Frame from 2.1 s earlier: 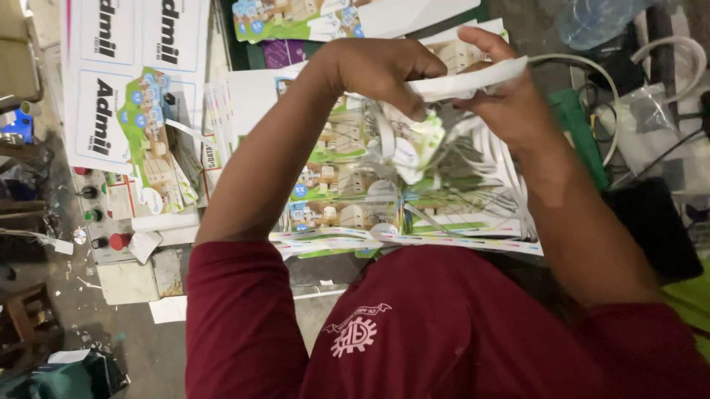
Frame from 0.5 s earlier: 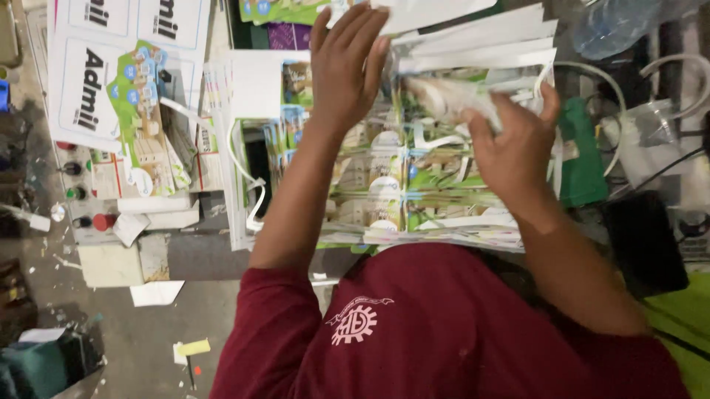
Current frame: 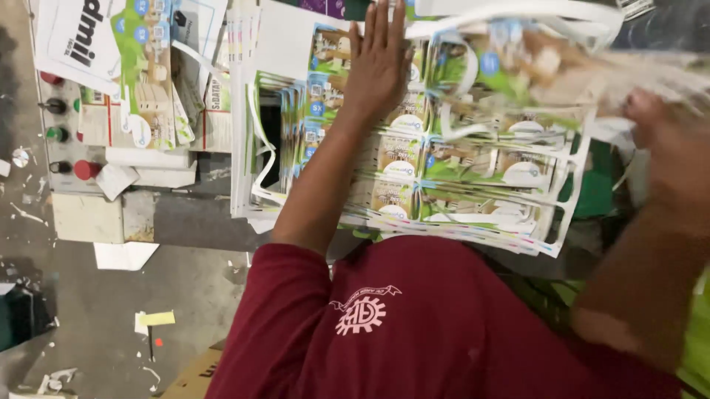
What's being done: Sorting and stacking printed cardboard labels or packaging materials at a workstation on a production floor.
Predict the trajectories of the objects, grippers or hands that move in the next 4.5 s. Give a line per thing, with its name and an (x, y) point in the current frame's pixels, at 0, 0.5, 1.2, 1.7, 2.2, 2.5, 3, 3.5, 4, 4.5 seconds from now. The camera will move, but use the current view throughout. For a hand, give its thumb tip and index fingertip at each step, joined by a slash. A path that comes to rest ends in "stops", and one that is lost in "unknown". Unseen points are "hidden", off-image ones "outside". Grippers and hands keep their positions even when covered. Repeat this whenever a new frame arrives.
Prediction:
stack of die-cut cardboard sheet frames: (422, 133) (431, 122) (431, 122) (431, 122) (431, 122) (431, 122) (431, 122) (422, 126) (412, 122) (425, 98)
bunch of green printed labels: (560, 72) outside outside outside outside outside outside stops
left hand: (408, 48)/(398, 4) (425, 22)/outside outside outside (341, 2)/outside (361, 139)/(368, 88) (377, 142)/(383, 100) (381, 123)/(378, 100) (382, 43)/outside (386, 34)/(394, 3)

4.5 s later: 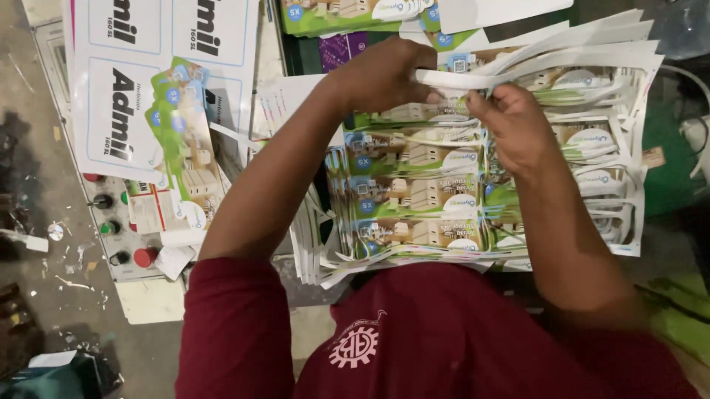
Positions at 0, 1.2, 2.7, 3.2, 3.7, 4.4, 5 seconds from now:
stack of die-cut cardboard sheet frames: (485, 155) (470, 154) (467, 150) (467, 150) (472, 158) (474, 158) (440, 150)
bunch of green printed labels: (427, 109) (402, 101) hidden hidden hidden hidden hidden
bunch of green printed labels: (413, 153) (413, 153) (413, 153) (413, 153) (420, 152) (400, 158) (414, 138)
left hand: (436, 101)/(439, 70) (363, 89)/(376, 28) (385, 120)/(382, 96) (411, 144)/(403, 108) (421, 123)/(399, 131) (383, 148)/(391, 111) (345, 137)/(341, 115)
right hand: (471, 99)/(467, 93) (404, 139)/(401, 121) unknown

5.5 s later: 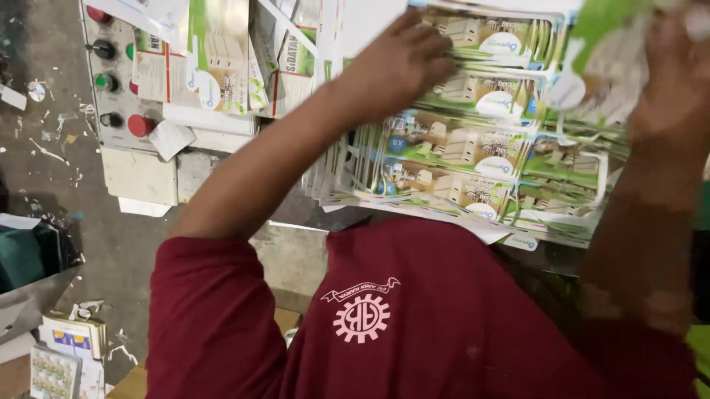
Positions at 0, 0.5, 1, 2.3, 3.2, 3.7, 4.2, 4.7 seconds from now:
stack of die-cut cardboard sheet frames: (532, 122) (529, 124) (529, 124) (525, 156) (499, 138) (502, 123) (508, 115) (517, 127)
bunch of green printed labels: (457, 146) (457, 146) (457, 146) (435, 162) (424, 158) (438, 157) (466, 159) (435, 170)
left hand: (429, 87)/(441, 68) (434, 127)/(447, 98) (440, 131)/(441, 103) (448, 133)/(445, 136) (372, 170)/(362, 128) (357, 154)/(359, 130) (383, 158)/(352, 115) (405, 187)/(389, 172)

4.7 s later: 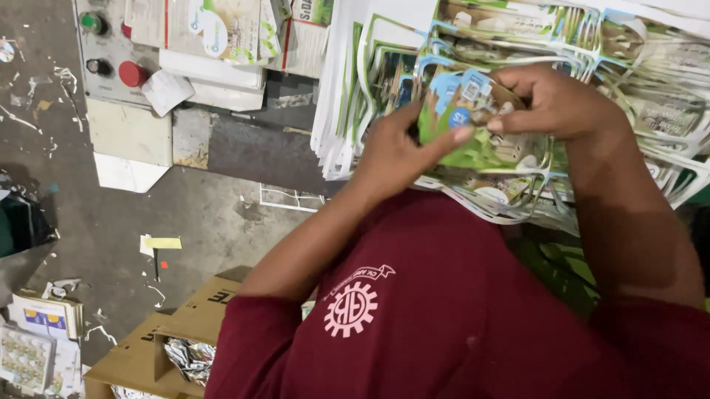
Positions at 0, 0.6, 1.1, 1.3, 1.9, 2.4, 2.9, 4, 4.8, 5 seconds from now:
stack of die-cut cardboard sheet frames: (571, 83) (552, 96) (570, 74) (570, 74) (570, 74) (570, 74) (570, 74) (588, 24) (591, 22) (585, 23)
bunch of green printed labels: (483, 124) (474, 145) (480, 150) (503, 140) hidden hidden hidden hidden hidden hidden
bunch of green printed labels: (483, 183) (483, 183) (483, 183) (483, 183) (483, 183) (483, 183) (464, 113) (494, 70) (512, 80) (502, 100)
left hand: (454, 138)/(434, 124) (438, 167)/(442, 155) (461, 176)/(469, 149) (451, 172)/(464, 117) (457, 165)/(468, 119) (454, 134)/(466, 108) (434, 173)/(421, 169) (458, 105)/(430, 98) (488, 92)/(494, 88) (467, 95)/(486, 77)
right hand: (496, 125)/(502, 116) (520, 72)/(508, 54) (500, 166)/(487, 116) (524, 153)/(518, 142) (707, 11)/outside (558, 13)/(536, 2) (466, 132)/(469, 90) (520, 55)/(484, 58) (495, 33)/(482, 37) (492, 23)/(485, 25)

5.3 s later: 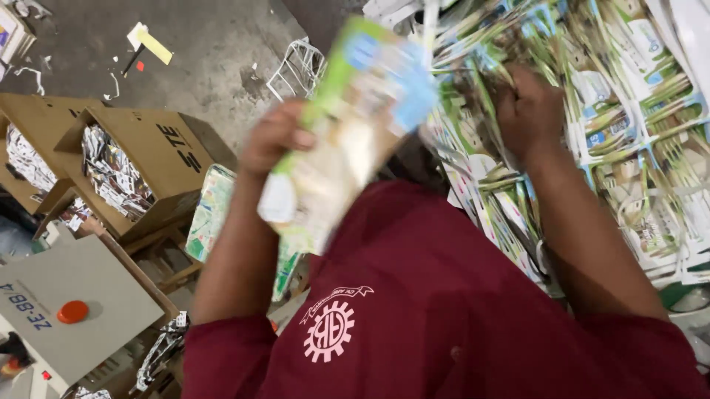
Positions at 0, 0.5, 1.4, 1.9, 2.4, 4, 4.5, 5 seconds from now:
stack of die-cut cardboard sheet frames: (577, 139) (542, 148) (542, 148) (542, 148) (529, 167) (500, 172) (483, 180) (441, 175)
bunch of green printed labels: (344, 133) (320, 42) hidden hidden hidden hidden hidden hidden
left hand: (304, 138)/(326, 138) (318, 85)/(328, 64) (443, 121)/(447, 111) (385, 46)/(312, 1) (326, 33)/outside (324, 111)/outside (542, 128)/(638, 64) (445, 179)/(472, 172)
right hand: (505, 85)/(501, 73) (612, 117)/(593, 70) unknown

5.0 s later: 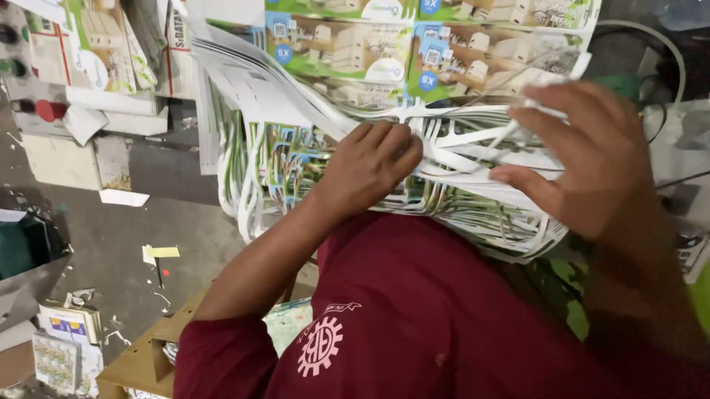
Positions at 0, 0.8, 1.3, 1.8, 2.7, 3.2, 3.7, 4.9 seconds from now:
stack of die-cut cardboard sheet frames: (410, 161) (403, 174) (401, 169) (400, 159) (405, 149) (399, 169) (390, 167) (403, 170)
white cardboard strip: hidden hidden hidden (489, 120) (508, 141) (462, 163) (638, 163) hidden
printed label with white back: (477, 64) (477, 64) (476, 52) (449, 91) (449, 91) (449, 91) (449, 91) (480, 69)
left hand: (404, 164)/(414, 143) (382, 209)/(390, 193) (374, 211)/(384, 193) (369, 197)/(380, 183) (443, 162)/(424, 105) (436, 172)/(441, 154) (418, 164)/(416, 151) (439, 30)/(413, 11)
right hand: (497, 165)/(517, 113) (489, 105)/(507, 34) (475, 116)/(441, 45) (481, 146)/(467, 128) (537, 139)/(531, 124) (484, 182)/(481, 158) (586, 119)/(574, 108) (459, 98)/(474, 65)

